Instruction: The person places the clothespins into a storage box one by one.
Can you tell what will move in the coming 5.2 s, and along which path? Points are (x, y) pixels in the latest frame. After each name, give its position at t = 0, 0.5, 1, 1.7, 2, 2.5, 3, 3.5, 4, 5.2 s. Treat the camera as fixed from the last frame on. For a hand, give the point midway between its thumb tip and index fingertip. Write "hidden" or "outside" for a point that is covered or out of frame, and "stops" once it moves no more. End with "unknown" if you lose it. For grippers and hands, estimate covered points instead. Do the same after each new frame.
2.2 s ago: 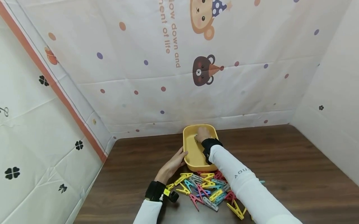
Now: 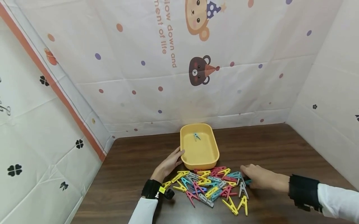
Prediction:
teal clothespin: (247, 182) (247, 170) (210, 124) hidden hidden hidden (202, 136) stops
red clothespin: (230, 179) (230, 179) (230, 179) (230, 179) (230, 179) (230, 179) (230, 179) (230, 179) (230, 179) (224, 147)
right hand: (248, 184) (248, 175) (210, 125) (203, 127) (201, 128) (201, 132) (202, 126) (217, 128) (232, 180) (224, 153)

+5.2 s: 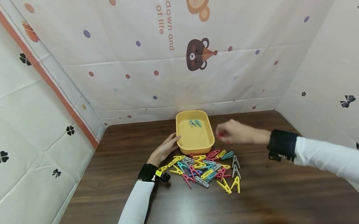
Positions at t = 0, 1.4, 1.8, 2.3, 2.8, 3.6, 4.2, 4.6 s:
red clothespin: (222, 133) (192, 120) (194, 119) (198, 120) stops
teal clothespin: (228, 156) (228, 156) (228, 156) (228, 156) (228, 156) (224, 154) (226, 153) (208, 123)
right hand: (221, 140) (194, 118) (196, 118) (201, 104) (211, 127) (228, 157) (231, 153) (213, 124)

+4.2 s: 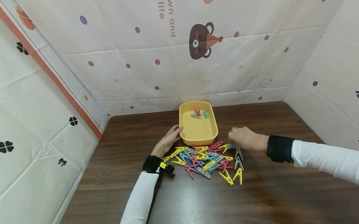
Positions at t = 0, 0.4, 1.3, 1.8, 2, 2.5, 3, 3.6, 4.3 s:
teal clothespin: (230, 146) (211, 116) (194, 113) (196, 113) (199, 115) stops
yellow clothespin: (238, 175) (238, 175) (238, 175) (238, 175) (238, 175) (238, 175) (238, 175) (237, 172) (208, 88)
right hand: (235, 147) (217, 117) (198, 110) (201, 111) (202, 103) (223, 119) (242, 178) (240, 173) (212, 90)

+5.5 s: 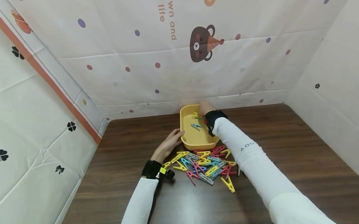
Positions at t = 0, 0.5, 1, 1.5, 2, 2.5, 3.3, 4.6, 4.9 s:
yellow clothespin: (229, 184) (229, 184) (230, 188) (232, 190) (198, 113) (198, 108) (196, 112) (199, 114) (199, 114)
gray clothespin: (242, 169) (242, 169) (242, 169) (242, 169) (242, 169) (242, 169) (242, 169) (243, 171) (244, 177)
right hand: (202, 113) (206, 97) (232, 188) (229, 188) (202, 119) (200, 109) (200, 115) (248, 172) (247, 179)

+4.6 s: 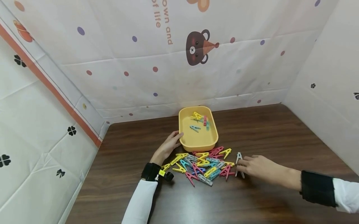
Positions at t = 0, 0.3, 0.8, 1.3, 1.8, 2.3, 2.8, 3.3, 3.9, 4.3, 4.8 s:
gray clothespin: (240, 171) (241, 177) (235, 155) (196, 92) (193, 115) (195, 119) (197, 124) (197, 124) (197, 124) (197, 124) hidden
gray clothespin: (239, 157) (239, 157) (239, 157) (239, 157) (239, 157) (239, 157) (239, 157) (240, 161) (231, 131) (199, 90) hidden
right hand: (245, 172) (244, 179) (239, 157) (200, 97) (198, 117) (200, 119) (212, 111) (243, 164) (233, 133) (200, 96) (197, 118)

